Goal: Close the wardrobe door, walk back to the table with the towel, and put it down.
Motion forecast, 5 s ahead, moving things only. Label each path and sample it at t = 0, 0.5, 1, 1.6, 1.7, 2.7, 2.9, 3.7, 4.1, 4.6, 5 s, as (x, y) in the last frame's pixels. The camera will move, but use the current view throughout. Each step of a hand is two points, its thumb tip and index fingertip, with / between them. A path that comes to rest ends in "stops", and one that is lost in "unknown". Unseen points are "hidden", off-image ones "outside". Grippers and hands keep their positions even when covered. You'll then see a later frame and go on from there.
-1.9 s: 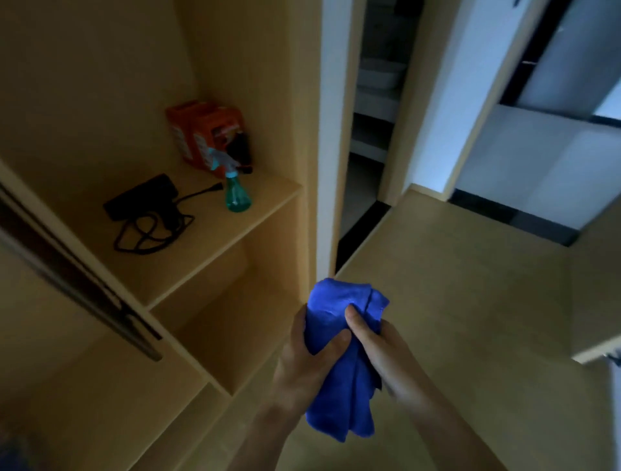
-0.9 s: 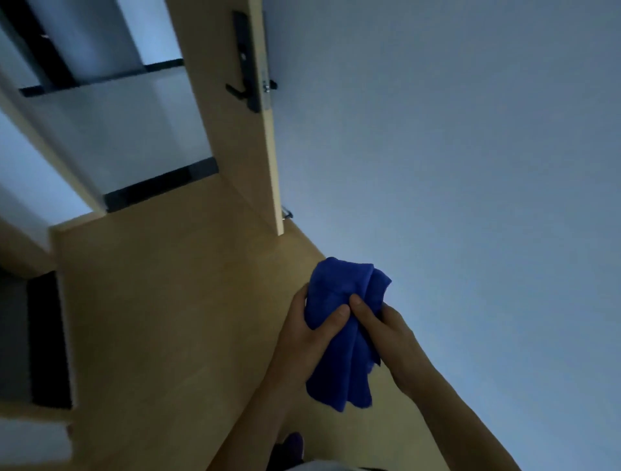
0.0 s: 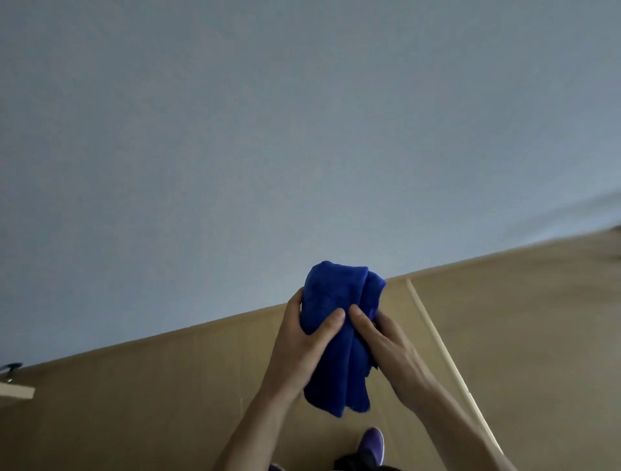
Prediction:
blue folded towel: (342, 335) (503, 309) (614, 309) outside outside outside outside outside outside outside outside
left hand: (342, 309)/(323, 288) (519, 285)/(486, 263) outside/(611, 266) outside outside outside outside outside outside outside outside
right hand: (352, 306)/(343, 322) (511, 281)/(499, 294) outside/(613, 294) outside outside outside outside outside outside outside outside

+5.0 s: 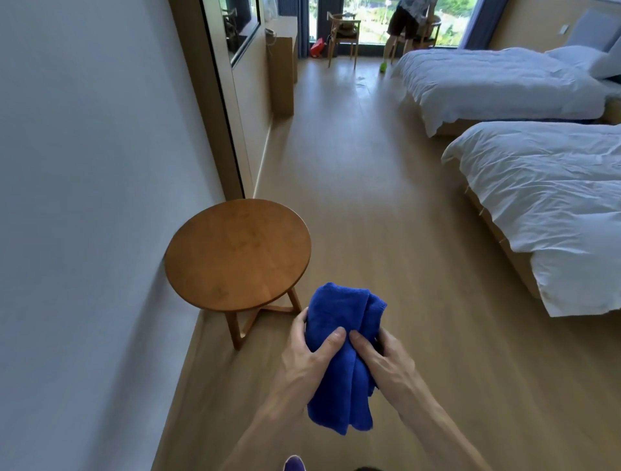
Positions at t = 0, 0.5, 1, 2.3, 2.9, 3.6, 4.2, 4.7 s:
blue folded towel: (343, 355) (346, 278) (328, 243) (269, 192) (264, 217) (247, 250) (244, 257) (242, 258)
left hand: (346, 330)/(320, 305) (347, 243)/(321, 239) (324, 215)/(304, 216) (254, 167)/(246, 181) (242, 200)/(237, 211) (229, 245)/(221, 251) (215, 255)/(209, 264) (214, 259)/(209, 263)
right hand: (350, 330)/(347, 335) (350, 249)/(347, 254) (329, 212)/(327, 216) (256, 168)/(257, 171) (251, 201)/(248, 204) (238, 231)/(236, 231) (226, 234)/(228, 231) (223, 234)/(225, 232)

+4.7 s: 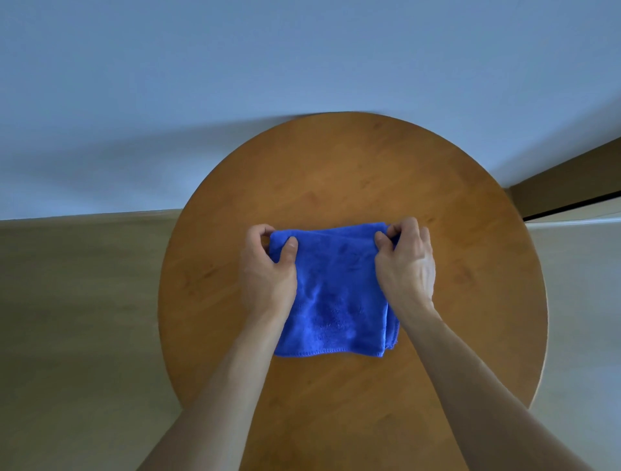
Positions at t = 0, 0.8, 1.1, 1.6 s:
left hand: (289, 238)/(276, 229) (324, 282)/(300, 239) (321, 303)/(301, 255) (350, 346)/(333, 292)
right hand: (383, 232)/(390, 237) (352, 277)/(370, 239) (374, 283)/(381, 247) (406, 325)/(408, 285)

